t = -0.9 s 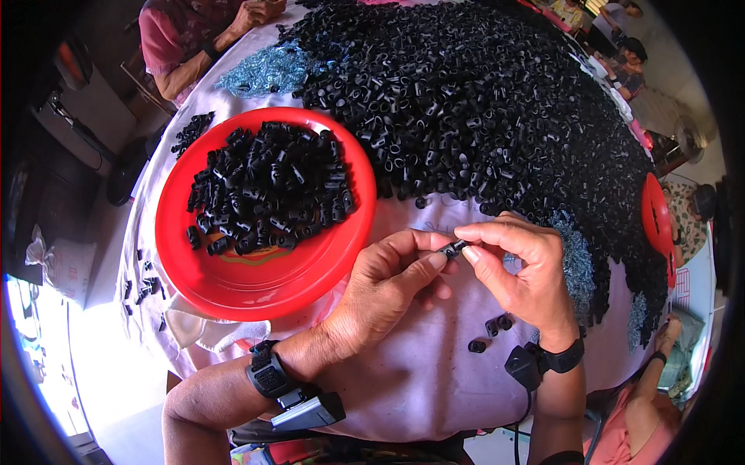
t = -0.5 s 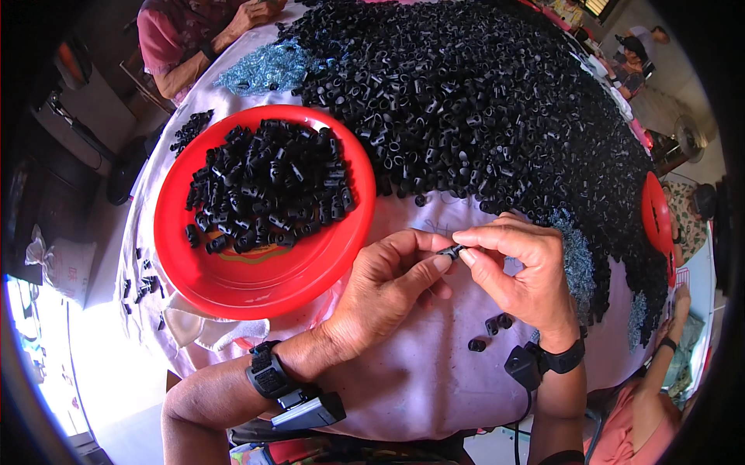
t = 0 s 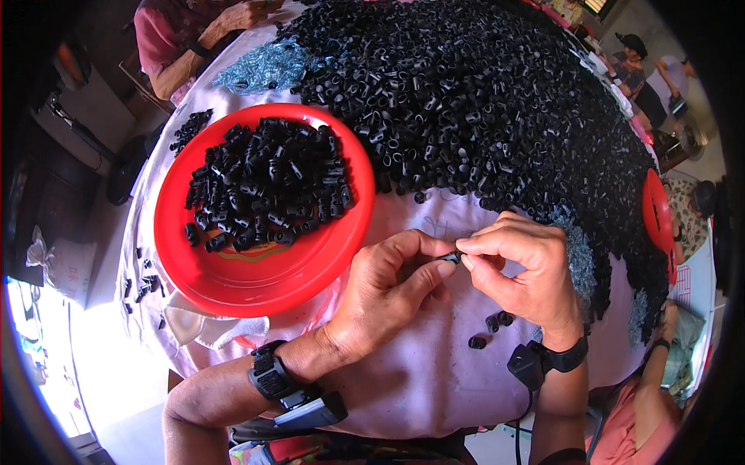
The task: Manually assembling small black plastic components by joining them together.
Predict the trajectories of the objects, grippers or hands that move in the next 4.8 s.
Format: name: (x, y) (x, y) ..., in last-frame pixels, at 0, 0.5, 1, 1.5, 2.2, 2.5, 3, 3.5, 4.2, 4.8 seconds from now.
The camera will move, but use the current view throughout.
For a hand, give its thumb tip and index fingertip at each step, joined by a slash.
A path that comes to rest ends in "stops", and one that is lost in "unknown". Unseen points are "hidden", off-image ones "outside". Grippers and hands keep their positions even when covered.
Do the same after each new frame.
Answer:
left hand: (447, 266)/(450, 257) (445, 270)/(444, 258) (447, 266)/(447, 258) (443, 266)/(439, 258) (441, 243)/(449, 251) (443, 247)/(453, 251) (434, 235)/(454, 247) (438, 251)/(457, 263) stops
right hand: (470, 254)/(464, 244) (468, 260)/(466, 246) (469, 256)/(467, 250) (460, 260)/(456, 248) (450, 263)/(449, 231) (445, 273)/(442, 227) (449, 259)/(449, 221) (444, 266)/(444, 233) (449, 267)/(447, 222) (445, 268)/(444, 227)

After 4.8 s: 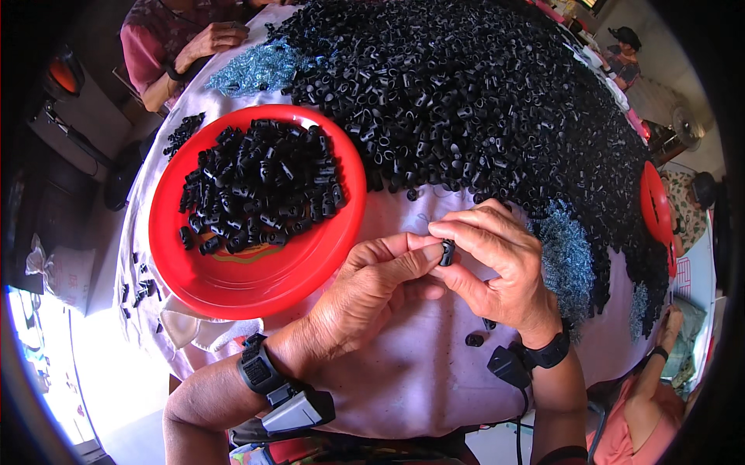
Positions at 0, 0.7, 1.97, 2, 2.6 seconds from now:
left hand: (429, 245)/(447, 245) (429, 243)/(455, 251) (419, 238)/(452, 248) (418, 238)/(451, 246) (237, 154)/(306, 158)
right hand: (439, 266)/(436, 224) (438, 267)/(434, 224) (442, 258)/(439, 222) (443, 257)/(439, 222) (480, 219)/(480, 211)

